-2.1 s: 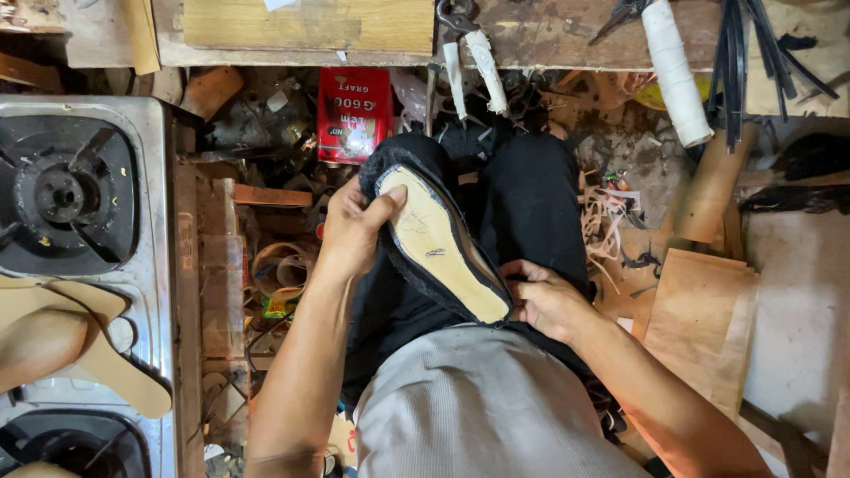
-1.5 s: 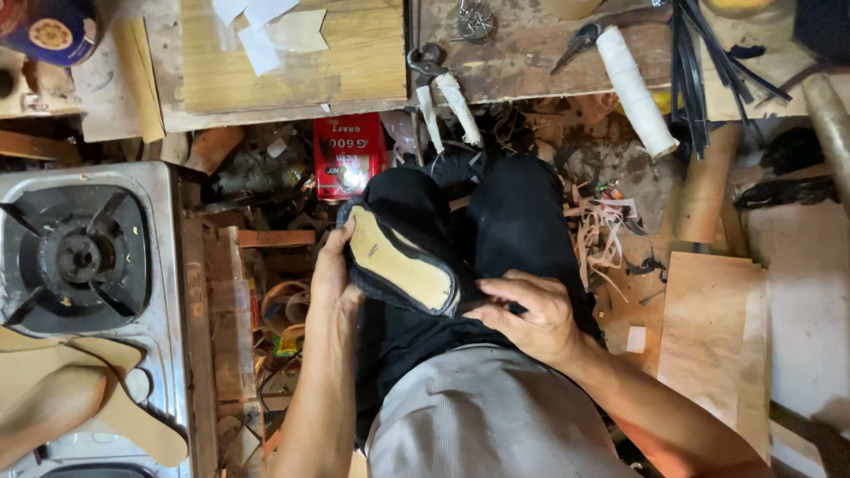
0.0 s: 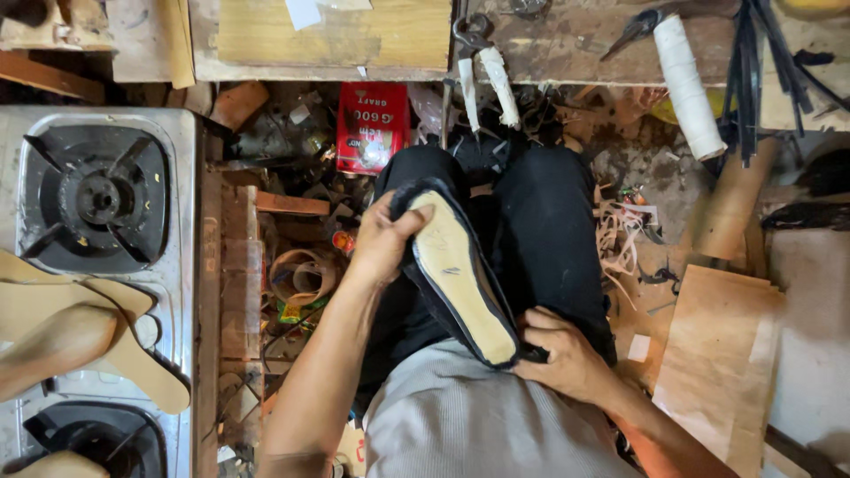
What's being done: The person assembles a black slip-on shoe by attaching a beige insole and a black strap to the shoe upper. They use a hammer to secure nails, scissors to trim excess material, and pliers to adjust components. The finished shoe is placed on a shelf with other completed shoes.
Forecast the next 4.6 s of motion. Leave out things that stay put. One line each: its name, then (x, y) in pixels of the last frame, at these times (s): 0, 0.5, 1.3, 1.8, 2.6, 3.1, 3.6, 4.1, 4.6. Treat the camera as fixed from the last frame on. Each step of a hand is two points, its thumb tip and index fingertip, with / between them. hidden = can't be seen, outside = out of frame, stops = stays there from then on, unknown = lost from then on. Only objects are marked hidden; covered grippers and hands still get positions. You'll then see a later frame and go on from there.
black knit shoe on a last with beige insole: (458, 272) (501, 280) (508, 284) (497, 274) (489, 269) (495, 279) (503, 280) (505, 282) (507, 286)
pliers with white-wrapped handles: (481, 69) (481, 69) (481, 69) (481, 69) (590, 178) (558, 233) (567, 231) (568, 233) (561, 245)
left hand: (429, 210)/(430, 198) (513, 226)/(517, 202) (522, 230)/(530, 205) (505, 214)/(511, 195) (491, 211)/(495, 187) (506, 221)/(510, 194) (511, 222)/(520, 194) (514, 224)/(522, 195) (516, 241)/(523, 200)
right hand: (511, 366)/(520, 348) (547, 221)/(549, 190) (535, 205)/(537, 197) (534, 96)/(550, 67) (574, 189)/(570, 140) (562, 248)/(536, 236) (559, 239)/(552, 240) (561, 241)/(574, 254) (557, 261)/(573, 261)

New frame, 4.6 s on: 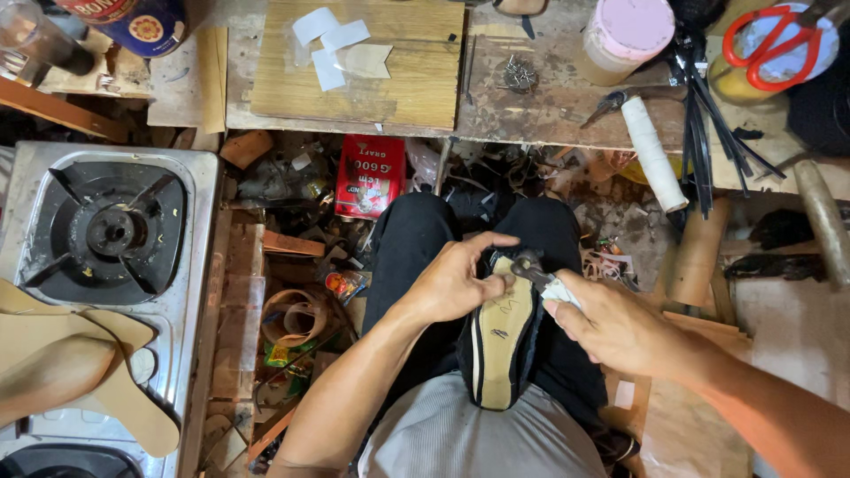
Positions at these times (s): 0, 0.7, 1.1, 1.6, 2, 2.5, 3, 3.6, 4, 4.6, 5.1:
black knit shoe on a last with beige insole: (499, 327) (490, 328) (495, 326) (491, 321) (463, 276) (472, 250) (446, 248) (445, 277) (462, 283) (461, 287) (477, 343)
pliers with white-wrapped handles: (551, 285) (552, 303) (535, 287) (551, 334) (578, 400) stops
left hand: (507, 283)/(513, 245) (489, 258)/(497, 253) (489, 286)/(501, 247) (478, 278)/(485, 240) (428, 228)/(421, 194) (364, 236)/(394, 200) (400, 241)/(415, 223) (401, 254)/(426, 249) (418, 256)/(446, 254) (428, 267)/(450, 255) (442, 330)/(461, 294)
right hand: (546, 302)/(560, 304) (546, 310)/(542, 316) (534, 300)/(545, 307) (545, 345)/(545, 349) (563, 336)/(542, 337) (532, 297)/(535, 263) (489, 302)/(499, 257) (500, 360)/(481, 292) (502, 349)/(486, 281) (498, 354)/(500, 351) (545, 338)/(531, 318)

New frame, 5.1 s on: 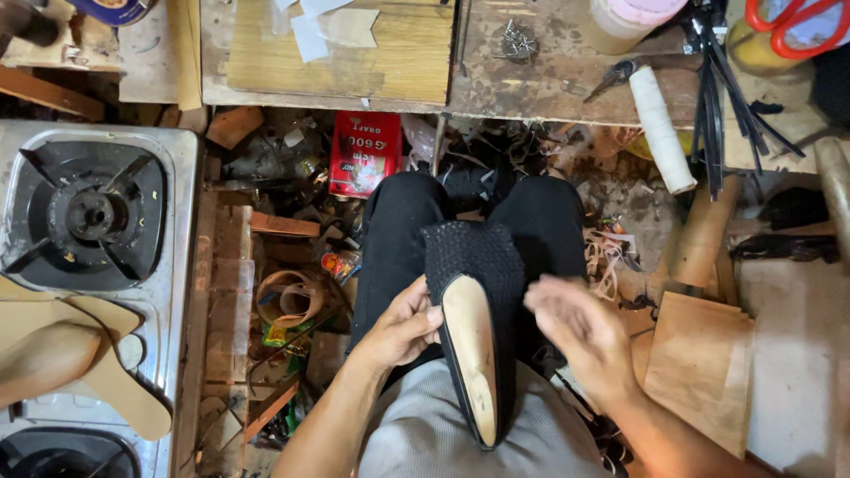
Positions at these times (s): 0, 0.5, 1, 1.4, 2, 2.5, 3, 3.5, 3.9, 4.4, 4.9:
black knit shoe on a last with beige insole: (473, 325) (470, 333) (478, 316) (474, 324) (480, 347) (477, 340) (481, 193) (474, 223) (473, 233) stops
pliers with white-wrapped handles: (571, 380) (571, 380) (571, 380) (571, 380) (571, 380) (571, 380) (552, 379) (573, 308) (553, 247) (555, 246) (586, 241)
left hand: (438, 313)/(458, 275) (432, 307)/(453, 279) (429, 268)/(427, 275) (424, 278)/(421, 283) (433, 290)/(458, 279) (424, 272)/(517, 287) (498, 223)/(477, 191) (504, 257)/(501, 219) (510, 257)/(500, 231) (515, 259)/(506, 229) (512, 261)/(510, 228)
right hand: (542, 321)/(528, 301) (518, 285)/(522, 285) (515, 264)/(521, 266) (519, 277)/(524, 276) (523, 294)/(518, 283) (514, 282)/(506, 284) (546, 394)/(556, 353) (551, 321)/(554, 291) (545, 248)/(537, 252) (547, 256)/(556, 263) (564, 235)/(558, 238)

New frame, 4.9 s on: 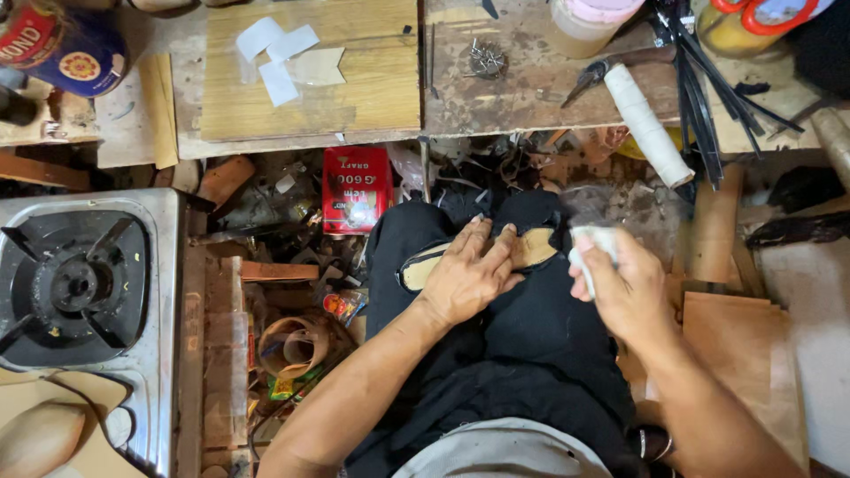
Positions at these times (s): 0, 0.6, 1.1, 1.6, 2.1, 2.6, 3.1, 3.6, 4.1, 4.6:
black knit shoe on a last with beige insole: (478, 260) (477, 260) (466, 264) (483, 213) (485, 237) (501, 241) (493, 240) (500, 235) (497, 238) (494, 242)
pliers with white-wrapped handles: (590, 250) (579, 263) (573, 289) (545, 301) (473, 310) (492, 318) (476, 299) (479, 297) (480, 298) (494, 314)
left hand: (517, 280)/(510, 246) (514, 281)/(499, 254) (536, 254)/(531, 229) (480, 217)/(463, 182) (437, 279)/(424, 254) (446, 297)/(443, 281) (442, 277)/(433, 254) (460, 261)/(446, 245) (443, 271)/(447, 234) (443, 289)/(446, 240)
right hand: (567, 247)/(561, 250) (547, 259)/(539, 267) (565, 288)/(556, 301) (537, 296)/(525, 303) (473, 313)/(466, 309) (491, 327)/(486, 302) (472, 300)/(475, 277) (485, 307)/(486, 294) (482, 293)/(489, 293) (491, 318)/(484, 318)

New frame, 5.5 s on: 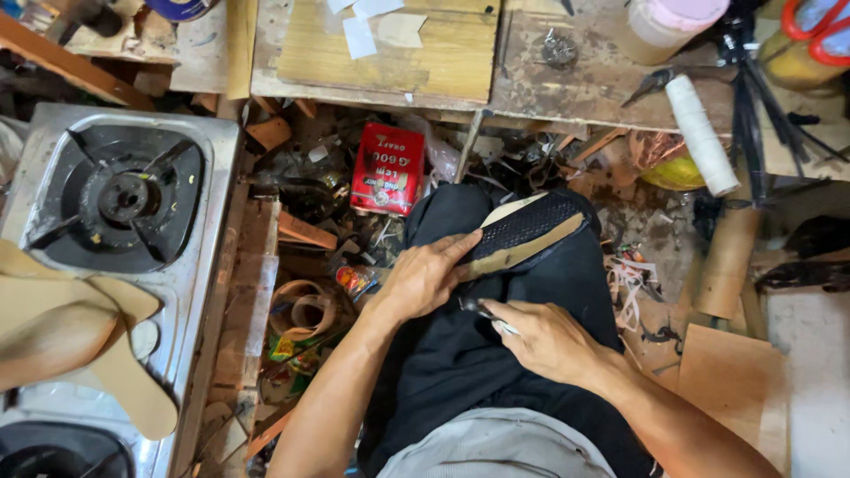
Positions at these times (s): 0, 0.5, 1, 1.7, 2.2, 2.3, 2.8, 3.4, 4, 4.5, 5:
black knit shoe on a last with beige insole: (518, 236) (515, 236) (501, 255) (524, 301) (527, 312) (528, 314) (533, 319) (533, 323) (531, 323) (532, 322) (527, 327)
pliers with white-wrapped handles: (497, 320) (598, 69) (592, 152) (571, 284) (561, 302) (566, 309) (573, 304) (584, 308) (580, 310) (573, 312) (574, 318)
left hand: (456, 275)/(478, 230) (463, 274)/(476, 230) (450, 273)/(435, 217) (537, 284)/(531, 221) (541, 273)/(548, 232) (544, 275)/(546, 234) (551, 283)/(553, 235) (553, 288)/(551, 238) (552, 276)/(556, 237) (552, 274)/(557, 239) (550, 281)/(554, 245)
right hand: (500, 319)/(488, 293) (599, 77)/(609, 36) (589, 163)/(586, 147) (584, 304)/(562, 258) (575, 323)/(575, 275) (575, 328)/(575, 280) (584, 327)/(586, 279) (591, 327)/(591, 281) (576, 329)/(587, 285) (571, 332)/(587, 284) (570, 335)/(584, 291)

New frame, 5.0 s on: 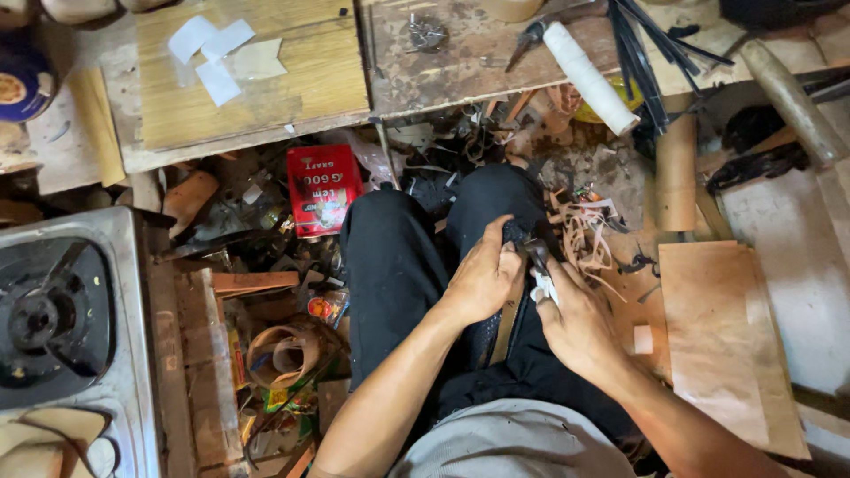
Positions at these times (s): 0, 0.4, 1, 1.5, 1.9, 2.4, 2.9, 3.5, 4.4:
pliers with white-wrapped handles: (543, 280) (543, 283) (545, 282) (541, 287) (533, 289) (548, 282) (543, 284) (539, 292) (526, 292)
left hand: (510, 252)/(505, 215) (513, 251)/(507, 212) (515, 256)/(506, 211) (512, 251)/(510, 215) (508, 252)/(502, 215) (517, 253)/(508, 215) (515, 251)/(507, 213) (506, 256)/(506, 220) (489, 279)/(496, 231)
right hand: (544, 298)/(545, 252) (549, 311)/(548, 257) (550, 304)/(551, 247) (540, 306)/(549, 252) (531, 302)/(540, 253) (549, 304)/(551, 250) (544, 301)/(551, 248) (543, 308)/(542, 258) (528, 300)/(532, 281)

